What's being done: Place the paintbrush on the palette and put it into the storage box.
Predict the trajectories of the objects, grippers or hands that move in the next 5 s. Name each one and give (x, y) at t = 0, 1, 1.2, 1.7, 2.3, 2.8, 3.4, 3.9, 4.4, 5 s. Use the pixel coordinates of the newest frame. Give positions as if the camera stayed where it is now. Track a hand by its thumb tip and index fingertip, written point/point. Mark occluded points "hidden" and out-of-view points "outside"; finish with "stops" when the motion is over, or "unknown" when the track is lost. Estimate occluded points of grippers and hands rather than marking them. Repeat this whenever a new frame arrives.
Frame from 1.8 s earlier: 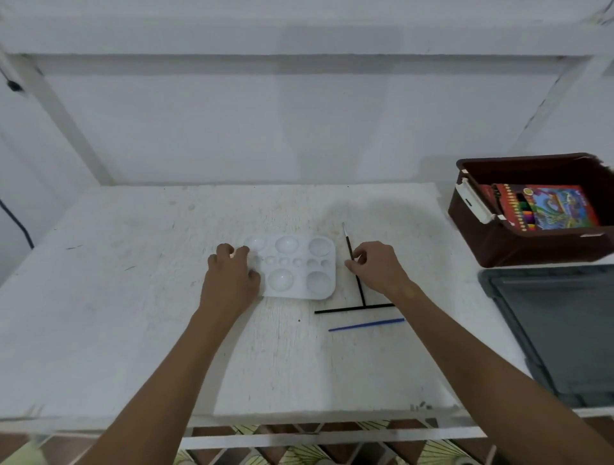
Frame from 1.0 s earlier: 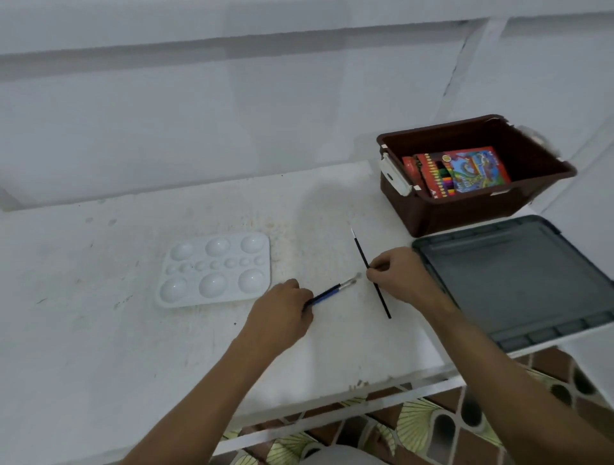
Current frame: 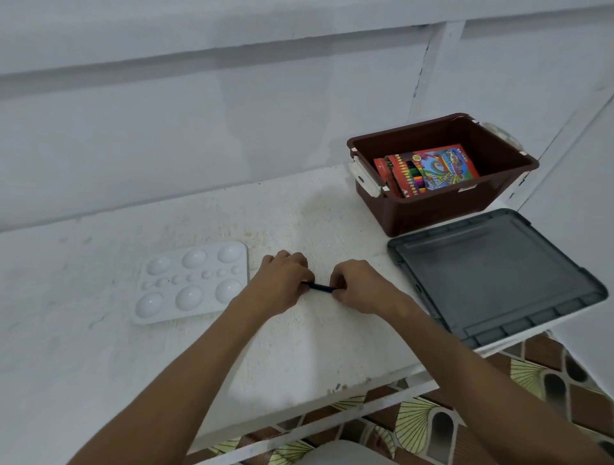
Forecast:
bunch of black and blue paintbrushes: (320, 288) (205, 265) (202, 265) (205, 274) (204, 275) (199, 276) (206, 275) (343, 157) (441, 148) (434, 165)
white paint palette: (191, 281) (191, 281) (191, 281) (191, 281) (191, 281) (189, 285) (199, 281) (344, 161) (442, 149) (432, 165)
left hand: (308, 280)/(316, 276) (166, 272)/(170, 281) (163, 273)/(164, 285) (158, 282)/(162, 283) (148, 285)/(152, 287) (143, 292)/(143, 274) (156, 287)/(159, 278) (297, 166)/(296, 160) (405, 150)/(401, 147) (392, 166)/(390, 167)
right hand: (333, 289)/(330, 283) (223, 262)/(220, 262) (221, 264)/(216, 262) (231, 271)/(231, 261) (235, 270)/(234, 263) (230, 272)/(237, 251) (246, 270)/(243, 262) (397, 151)/(391, 145) (486, 141)/(474, 140) (469, 156)/(461, 158)

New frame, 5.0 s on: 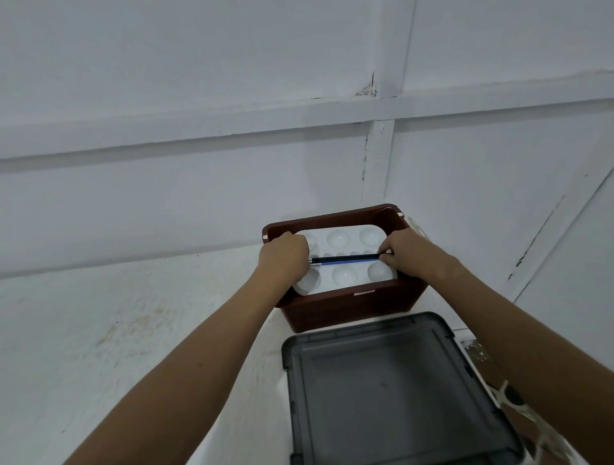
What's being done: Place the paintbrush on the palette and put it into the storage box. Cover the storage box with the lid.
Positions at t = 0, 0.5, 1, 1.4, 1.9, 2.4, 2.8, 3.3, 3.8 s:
gray plastic lid: (391, 393) (391, 393) (391, 393) (384, 388) (388, 384) (351, 205) (342, 221) (342, 244) (344, 244)
left hand: (298, 258)/(301, 257) (304, 260)/(307, 247) (302, 295)/(297, 291) (303, 384)/(278, 377) (299, 394)/(281, 382) (259, 226)/(240, 210) (242, 258)/(259, 242) (261, 268)/(274, 255) (256, 261)/(273, 255)
right hand: (382, 252)/(379, 252) (381, 256)/(379, 248) (399, 298)/(396, 289) (446, 376)/(457, 346) (467, 391)/(485, 355) (484, 194)/(467, 200) (430, 231)/(428, 218) (425, 252)/(424, 236) (429, 247)/(426, 234)

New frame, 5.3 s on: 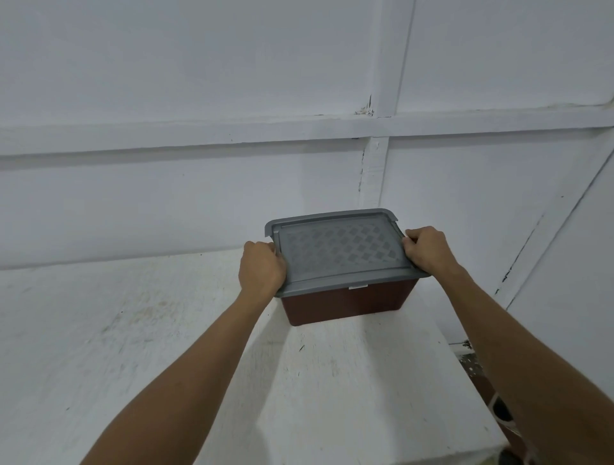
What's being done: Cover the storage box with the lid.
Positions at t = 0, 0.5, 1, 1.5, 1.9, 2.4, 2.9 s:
gray plastic lid: (340, 249) (337, 251) (272, 256) (127, 268) (66, 269) (102, 231) (114, 222)
brown storage box: (343, 300) (343, 302) (272, 307) (117, 322) (46, 324) (87, 276) (102, 265)
left hand: (274, 251)/(273, 267) (278, 253)/(276, 261) (207, 258)/(206, 247) (53, 273)/(54, 261) (10, 319)/(10, 277) (64, 265)/(48, 250) (79, 253)/(62, 238)
right hand: (409, 239)/(413, 253) (401, 243)/(404, 244) (317, 264)/(331, 243) (170, 275)/(198, 255) (95, 295)/(149, 267) (117, 259)/(164, 237) (131, 247)/(173, 227)

